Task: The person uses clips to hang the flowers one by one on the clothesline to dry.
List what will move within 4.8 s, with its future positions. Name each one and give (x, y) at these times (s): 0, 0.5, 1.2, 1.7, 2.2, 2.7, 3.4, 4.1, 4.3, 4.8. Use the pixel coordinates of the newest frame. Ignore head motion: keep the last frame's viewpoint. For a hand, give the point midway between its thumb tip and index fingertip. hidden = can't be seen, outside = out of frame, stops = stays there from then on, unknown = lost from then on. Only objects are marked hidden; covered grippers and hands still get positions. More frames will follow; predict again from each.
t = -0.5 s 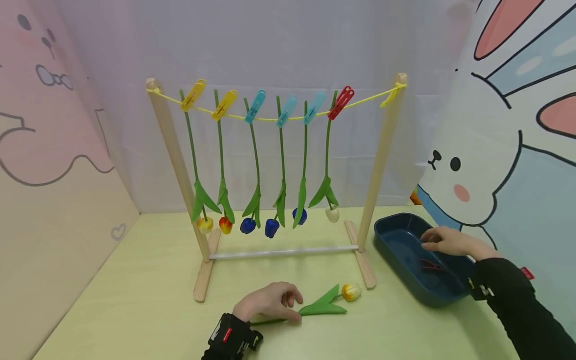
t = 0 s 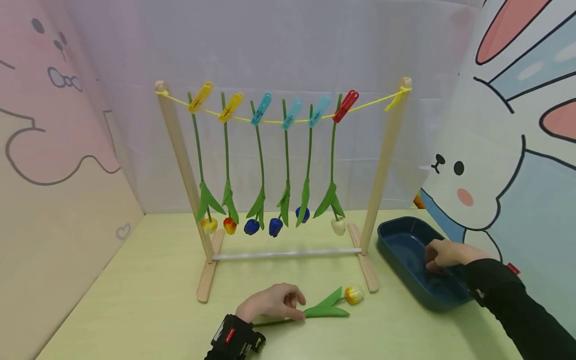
dark maroon clothespin: (436, 273) hidden hidden hidden (413, 234) (383, 229) stops
right hand: (426, 265) (425, 270) (423, 270) (412, 256) (403, 235) (376, 232) (380, 224) stops

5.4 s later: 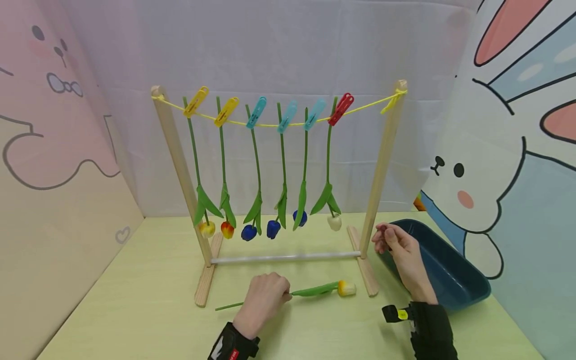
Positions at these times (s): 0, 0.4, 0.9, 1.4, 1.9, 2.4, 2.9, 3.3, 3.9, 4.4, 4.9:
yellow-white artificial tulip: (299, 293) (298, 283) (300, 275) (302, 269) (303, 267) (306, 265) (309, 263) (320, 250) (348, 219) (358, 192) hidden
dark maroon clothespin: (383, 231) (383, 231) (383, 231) (384, 231) (385, 231) (388, 230) (394, 226) (402, 206) (404, 147) (400, 106) hidden
left hand: (288, 298) (287, 289) (293, 274) (297, 267) (297, 266) (292, 263) (299, 255) (318, 243) (347, 211) (357, 182) unknown
right hand: (380, 229) (381, 229) (382, 229) (383, 229) (384, 229) (384, 227) (392, 218) (401, 197) (406, 139) (406, 91) unknown

